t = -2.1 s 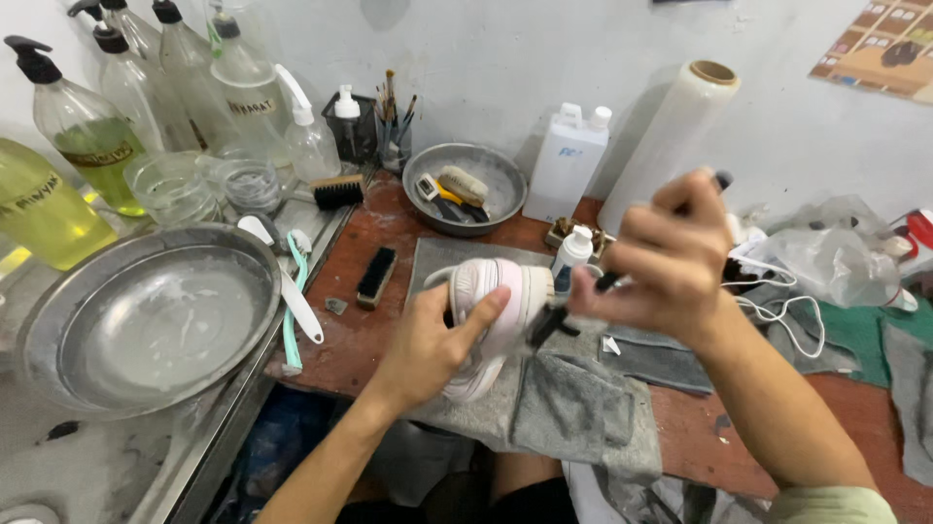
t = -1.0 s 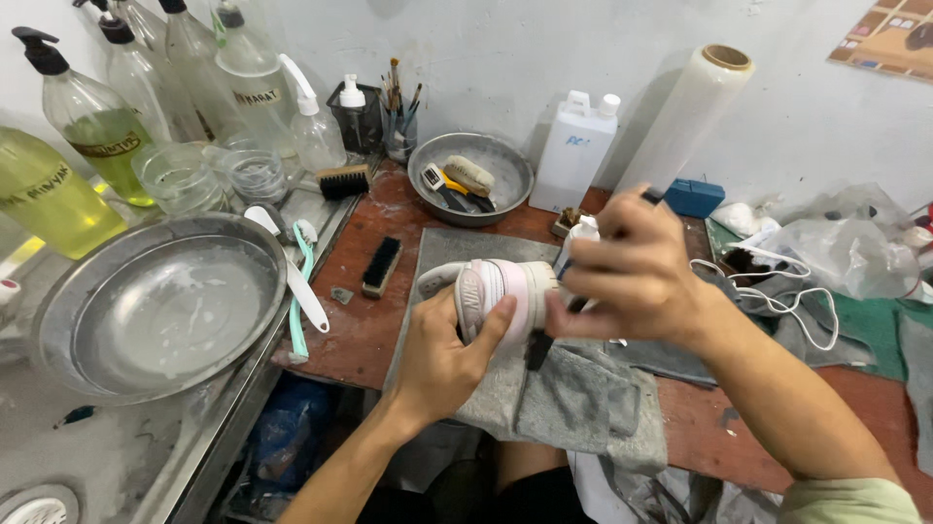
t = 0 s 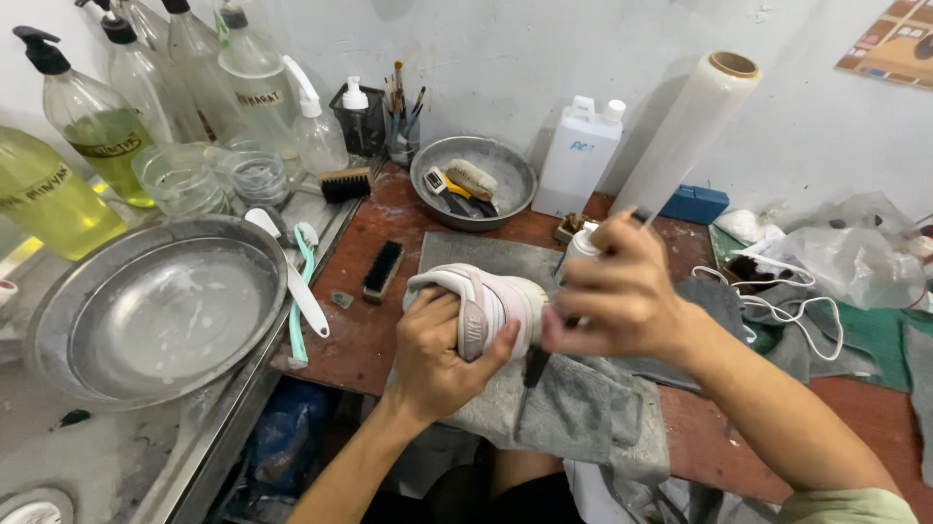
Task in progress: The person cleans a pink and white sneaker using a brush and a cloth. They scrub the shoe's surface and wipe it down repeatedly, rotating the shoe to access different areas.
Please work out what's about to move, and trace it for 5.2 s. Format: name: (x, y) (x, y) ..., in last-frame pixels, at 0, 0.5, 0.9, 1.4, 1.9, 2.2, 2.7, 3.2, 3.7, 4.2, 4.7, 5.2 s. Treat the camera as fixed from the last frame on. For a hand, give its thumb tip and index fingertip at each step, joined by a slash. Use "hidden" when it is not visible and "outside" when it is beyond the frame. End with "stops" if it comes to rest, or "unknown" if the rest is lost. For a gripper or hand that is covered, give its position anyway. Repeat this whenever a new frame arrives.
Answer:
pink and white sneaker: (484, 306) (475, 308) (476, 305) (480, 316) (487, 325) (485, 327) (485, 328) (511, 348) (486, 337) (465, 312) (484, 316) (501, 330)
thin black brush: (561, 327) (575, 321) (575, 316) (564, 360) (569, 370) (565, 361) (570, 370) (567, 342) (562, 332) (623, 391) hidden hidden
gray wiping cloth: (580, 405) (580, 405) (580, 405) (580, 405) (580, 405) (580, 405) (580, 405) (580, 405) (580, 405) (583, 407) (567, 325) (589, 289)
left hand: (517, 323)/(484, 334) (527, 365)/(500, 353) (527, 392)/(491, 387) (529, 405)/(495, 394) (536, 421)/(502, 399) (527, 408)/(491, 401) (526, 415)/(486, 404) (542, 458)/(504, 428) (517, 402)/(474, 407) (481, 361)/(453, 349) (567, 434)/(534, 407) (556, 414)/(499, 399)
right hand: (541, 304)/(582, 319) (544, 307)/(590, 318) (548, 289)/(585, 304) (532, 325)/(575, 336) (531, 338)/(584, 342) (534, 326)/(578, 338) (546, 330)/(597, 343) (545, 304)/(575, 319) (564, 273)/(596, 301) (610, 406)/(606, 397) (559, 316)/(568, 284) (563, 263)/(540, 232)

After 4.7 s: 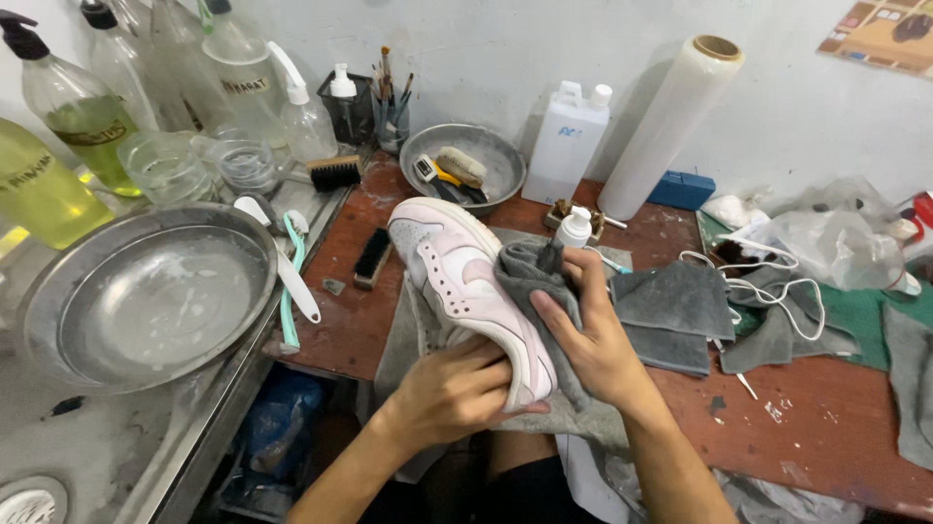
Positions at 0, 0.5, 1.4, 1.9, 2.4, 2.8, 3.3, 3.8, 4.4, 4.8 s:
pink and white sneaker: (466, 295) (482, 307) (442, 267) (454, 281) (445, 267) (441, 267) (431, 282) (452, 281) (475, 301) (405, 374)
thin black brush: hidden hidden hidden hidden hidden hidden (555, 275) (562, 245) (541, 203) (277, 231)
gray wiping cloth: (539, 291) (554, 247) (479, 244) (468, 177) (488, 265) (487, 281) (525, 354) stops
left hand: (550, 407)/(518, 383) (538, 386)/(482, 374) (422, 222)/(432, 258) (427, 226)/(429, 259) (422, 232)/(428, 264) (410, 234)/(422, 257) (381, 250)/(403, 265) (431, 242)/(443, 245) (488, 348)/(475, 290) (375, 374)/(392, 371)
right hand: (541, 294)/(549, 261) (541, 239)/(520, 210) (492, 257)/(478, 222) (458, 173)/(463, 141) (486, 282)/(485, 256) (480, 293)/(484, 281) (555, 304)/(558, 280) (560, 235)/(594, 255) (575, 205)/(540, 232) (329, 218)/(310, 214)

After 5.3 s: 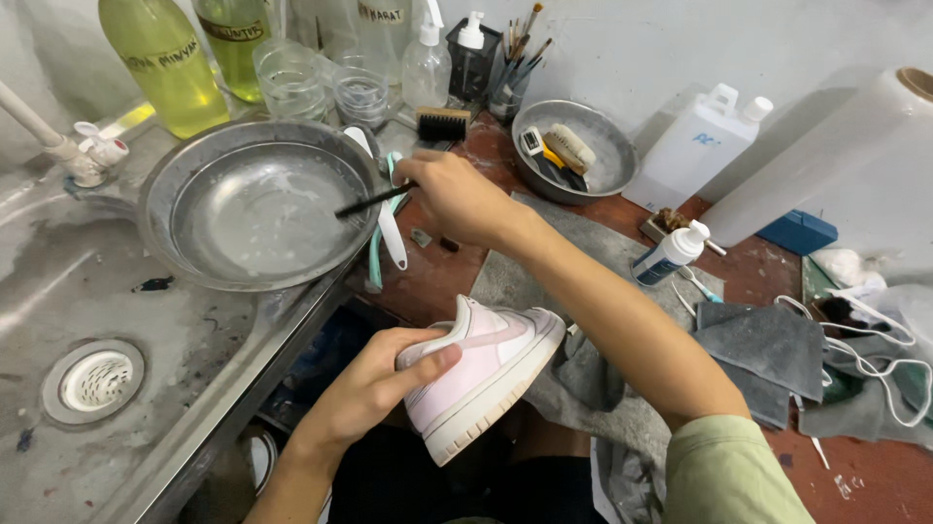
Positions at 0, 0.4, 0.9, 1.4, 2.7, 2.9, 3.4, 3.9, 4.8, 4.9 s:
pink and white sneaker: (478, 371) (527, 366) (581, 293) (570, 288) (508, 332) (517, 336) (531, 299) (543, 306) (550, 317) (551, 317)
thin black brush: (379, 196) (567, 242) (650, 281) (650, 281) (566, 253) (591, 245) (655, 301) (613, 351) (651, 285) (647, 290)
small white foam pump bottle: (668, 255) (668, 255) (674, 247) (635, 350) (689, 243) stops
left hand: (459, 349)/(461, 378) (514, 372)/(532, 363) (580, 335)/(578, 314) (566, 319)/(567, 304) (498, 329)/(509, 312) (529, 329)/(511, 343) (530, 358)/(503, 368) (538, 376)/(506, 382) (537, 388)/(514, 384) (542, 382)/(509, 384)
right hand: (422, 190)/(400, 187) (583, 258)/(574, 242) (658, 238)/(695, 209) (609, 356)/(611, 312) (578, 270)/(583, 256) (615, 254)/(607, 250) (668, 309)/(651, 270) (586, 379)/(600, 350) (628, 296)/(658, 278) (621, 302)/(653, 286)

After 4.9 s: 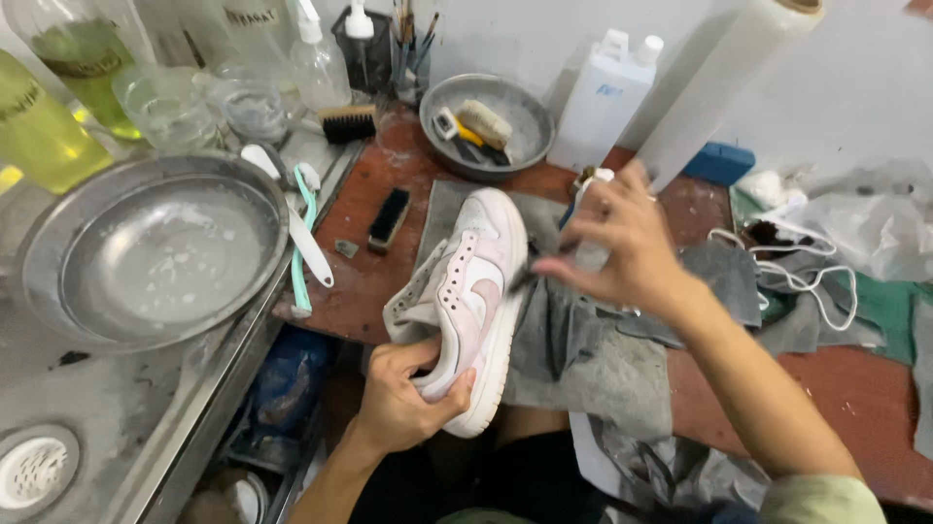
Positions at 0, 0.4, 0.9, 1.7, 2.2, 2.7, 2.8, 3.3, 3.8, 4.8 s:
pink and white sneaker: (469, 306) (455, 274) (459, 277) (450, 270) (444, 267) (407, 255) (411, 251) (466, 259) (377, 198) (419, 212)
thin black brush: (551, 259) (505, 375) (526, 301) (518, 342) (516, 339) (509, 247) stops
gray wiping cloth: (557, 329) (557, 329) (557, 329) (557, 329) (557, 329) (557, 329) (558, 335) (598, 233) (458, 333) (490, 351)
left hand: (472, 373)/(441, 382) (470, 340)/(451, 342) (470, 338)/(460, 328) (469, 321)/(458, 317) (462, 320)/(451, 312) (420, 322)/(405, 338) (423, 322)/(404, 338) (477, 347)/(456, 344) (410, 266)/(396, 295) (452, 309)/(431, 316)
right hand: (534, 275)/(563, 252) (493, 397)/(517, 361) (513, 328)/(534, 295) (496, 363)/(531, 334) (497, 360)/(524, 329) (562, 311)/(582, 291) (577, 310)/(585, 306) (577, 161)/(593, 142) (446, 341)/(439, 323) (480, 317)/(488, 303)

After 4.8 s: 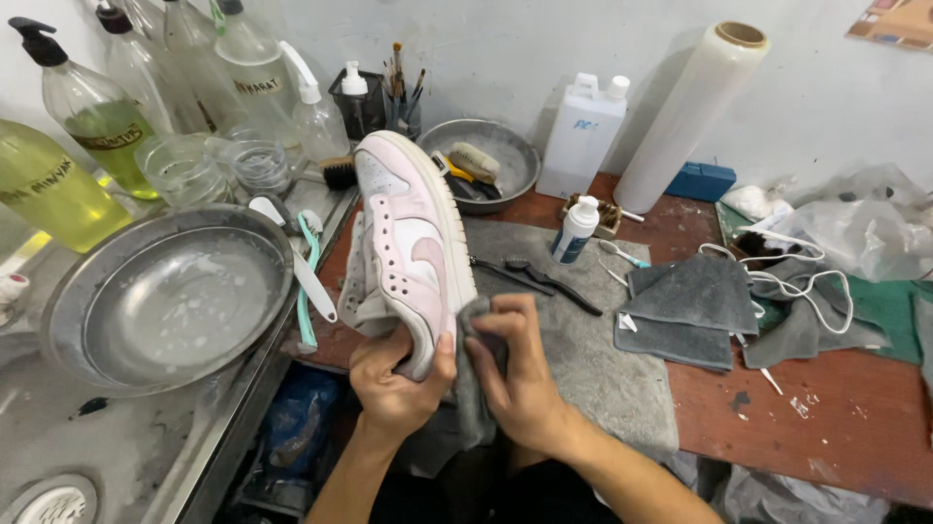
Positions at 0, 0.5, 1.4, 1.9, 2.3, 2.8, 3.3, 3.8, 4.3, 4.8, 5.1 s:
pink and white sneaker: (411, 247) (430, 269) (415, 319) (425, 344) (415, 335) (428, 278) (442, 276) (440, 277) (447, 279) (418, 283) (452, 278)
black brush with thick curved handle: (554, 285) (554, 285) (486, 186) (190, 240) (416, 150) (532, 261) (523, 270) (519, 262) (515, 280) (598, 339) (510, 251)
gray wiping cloth: (475, 371) (530, 411) (558, 359) (558, 359) (558, 359) (558, 359) (558, 359) (558, 359) (558, 359) (561, 358) (500, 275)
left hand: (447, 336)/(428, 344) (442, 349)/(410, 379) (427, 362)/(404, 382) (436, 375)/(421, 375) (434, 351)/(419, 322) (466, 307)/(446, 284) (478, 305)/(450, 318) (468, 313)/(445, 310) (473, 314)/(444, 330) (450, 333)/(417, 283) (486, 346)/(455, 289)
right hand: (474, 343)/(480, 329) (510, 363)/(508, 353) (495, 216)/(494, 198) (226, 241)/(237, 237) (435, 170)/(423, 142) (496, 263)/(538, 259) (491, 270)/(515, 281) (493, 258)/(512, 269) (492, 269)/(512, 283) (581, 354)/(584, 335) (493, 260)/(506, 230)

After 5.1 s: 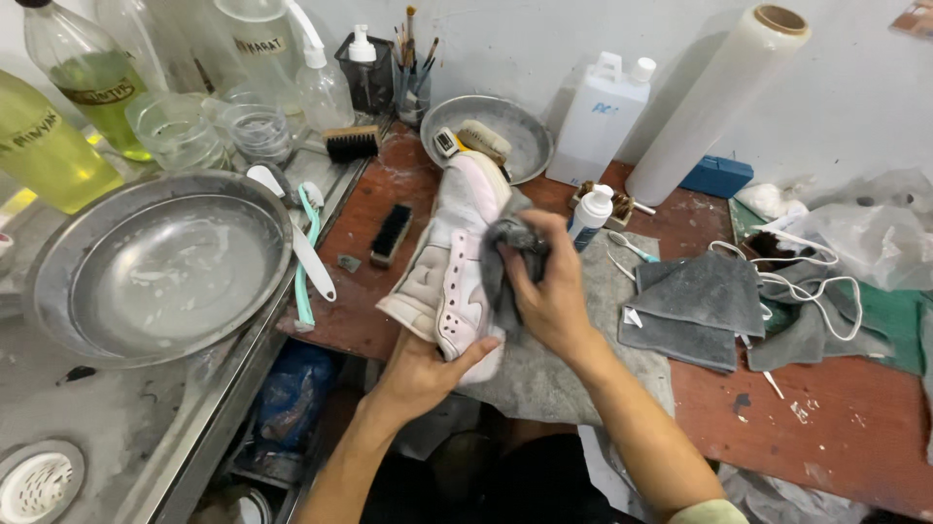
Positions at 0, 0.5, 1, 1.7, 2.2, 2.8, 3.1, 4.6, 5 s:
pink and white sneaker: (459, 262) (417, 242) (432, 254) (440, 253) (435, 251) (443, 251) (432, 252) (419, 289) (451, 312)
black brush with thick curved handle: (522, 237) (530, 247) (538, 255) (544, 251) (527, 282) (584, 268) hidden (509, 152) (563, 231)
gray wiping cloth: (510, 262) (550, 369) (550, 372) (550, 372) (550, 372) (550, 289) (482, 266) (545, 330) (545, 330)
left hand: (491, 334)/(462, 273) (436, 300)/(411, 258) (463, 296)/(435, 258) (478, 298)/(460, 270) (467, 291)/(449, 284) (478, 289)/(459, 278) (482, 290)/(465, 289) (416, 340)/(404, 284) (440, 368)/(434, 310)
right hand: (502, 245)/(518, 215) (533, 369)/(543, 297) (518, 246)/(537, 252) (531, 232)/(547, 251) (516, 264)/(537, 274) (564, 273)/(568, 259) (476, 302)/(475, 293) (498, 143)/(503, 147) (553, 208)/(562, 178)

